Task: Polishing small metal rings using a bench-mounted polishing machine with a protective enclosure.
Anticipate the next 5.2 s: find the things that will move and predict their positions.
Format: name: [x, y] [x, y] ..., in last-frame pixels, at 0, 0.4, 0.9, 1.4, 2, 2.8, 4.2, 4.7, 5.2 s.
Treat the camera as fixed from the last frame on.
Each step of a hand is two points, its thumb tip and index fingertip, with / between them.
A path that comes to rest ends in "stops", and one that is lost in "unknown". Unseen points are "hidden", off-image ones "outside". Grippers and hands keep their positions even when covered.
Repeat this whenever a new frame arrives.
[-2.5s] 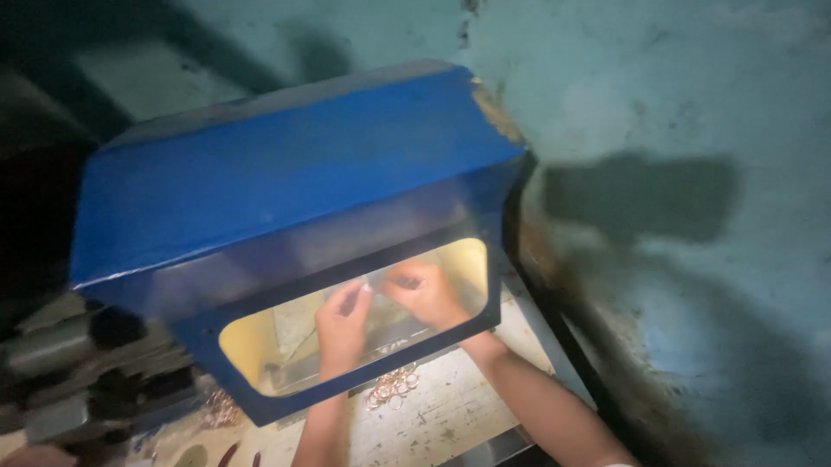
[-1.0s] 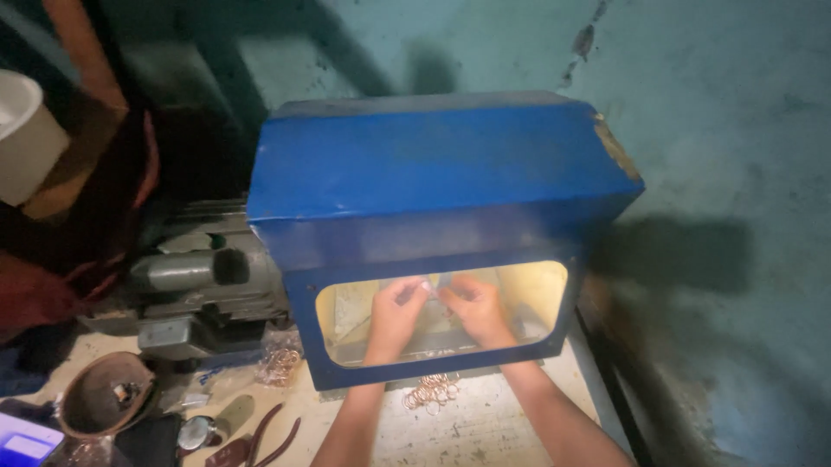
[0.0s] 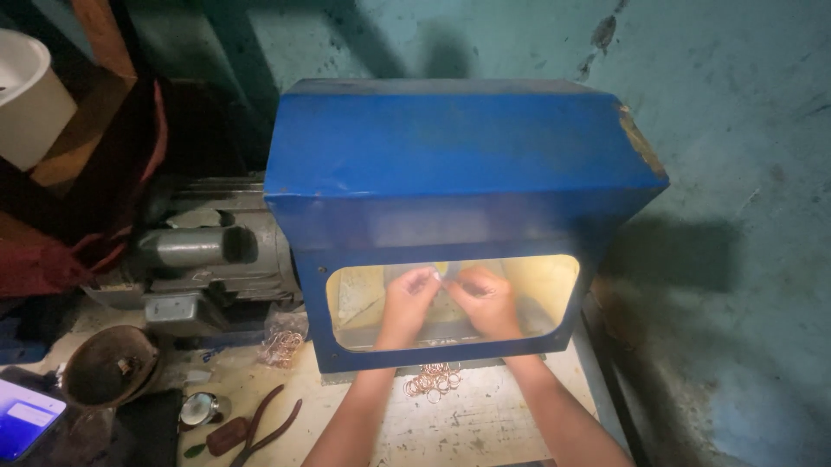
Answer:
left hand: [438, 278]/[438, 272] [437, 283]/[437, 276] [436, 277]/[436, 270] [439, 277]/[438, 271] [437, 277]/[437, 271] [435, 274]/[435, 271] [429, 274]/[428, 272] [376, 255]/[377, 259] [379, 259]/[378, 260]
right hand: [445, 283]/[452, 284] [442, 288]/[449, 285] [446, 277]/[448, 281] [446, 281]/[449, 283] [448, 282]/[450, 279] [445, 280]/[446, 278] [433, 278]/[437, 285] [394, 361]/[403, 363] [416, 383]/[416, 378]

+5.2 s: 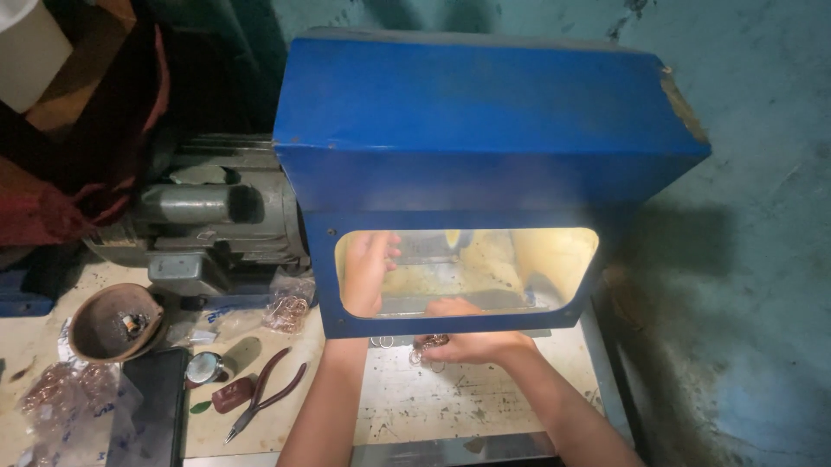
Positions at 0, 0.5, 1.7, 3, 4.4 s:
small metal ring: [430, 341] [435, 336] [451, 263] [442, 253] [445, 251]
left hand: [389, 230]/[388, 231] [401, 237]/[405, 237] [451, 259]/[450, 252] [436, 249]/[441, 247] [446, 250]/[447, 249]
right hand: [423, 356]/[423, 350] [432, 335]/[435, 334] [449, 265]/[450, 264] [443, 260]/[447, 262] [455, 253]/[461, 256]

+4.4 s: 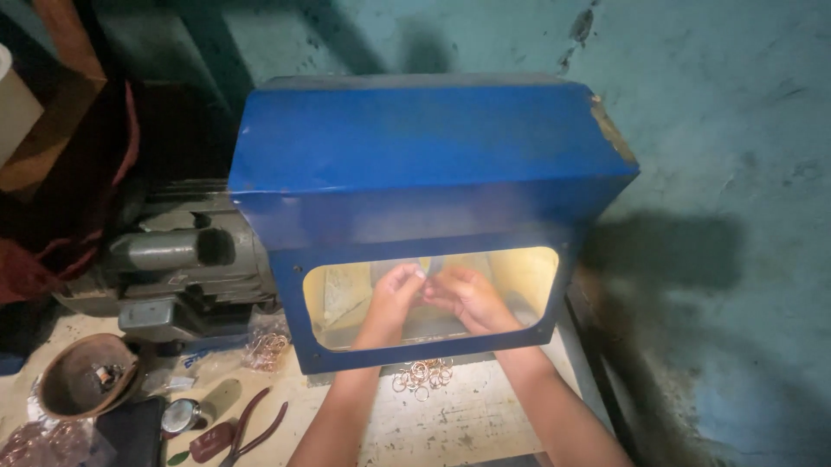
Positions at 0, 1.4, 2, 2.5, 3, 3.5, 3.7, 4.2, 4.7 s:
small metal ring: [423, 275] [426, 280] [426, 278] [426, 280] [425, 277] [404, 267] [405, 268] [415, 308] [428, 337]
left hand: [424, 274]/[425, 272] [422, 276]/[425, 276] [423, 277]/[427, 275] [427, 282]/[426, 279] [420, 274]/[420, 273] [403, 265]/[396, 266] [404, 267]/[397, 261] [419, 312]/[418, 307] [436, 342]/[429, 340]
right hand: [433, 276]/[439, 278] [429, 280]/[435, 279] [431, 277]/[435, 279] [427, 278]/[431, 286] [433, 277]/[438, 284] [524, 334]/[537, 306] [523, 340]/[524, 335] [428, 286]/[457, 250] [426, 314]/[435, 299]

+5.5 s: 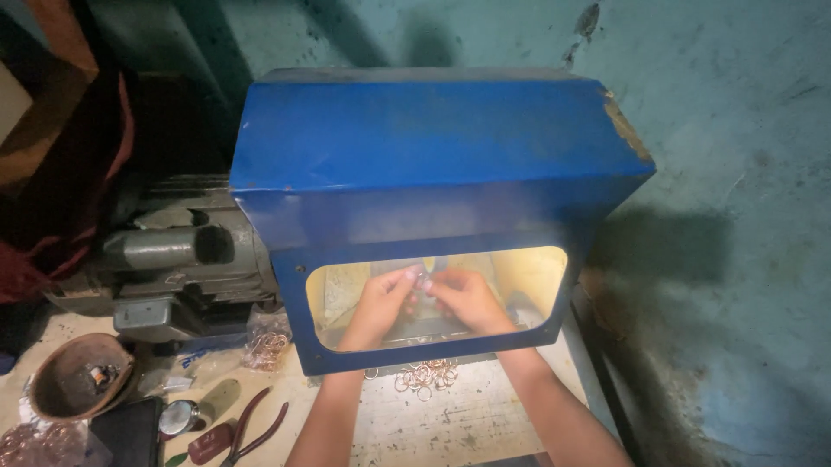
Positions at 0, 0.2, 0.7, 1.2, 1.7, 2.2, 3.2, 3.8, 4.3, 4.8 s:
left hand: [412, 273]/[421, 273] [425, 282]/[424, 273] [429, 268]/[430, 262] [416, 272]/[415, 263] [426, 272]/[427, 266] [426, 286]/[425, 281] [421, 280]/[423, 280] [427, 275]/[429, 273] [432, 282]/[431, 275] [429, 276]/[432, 277]

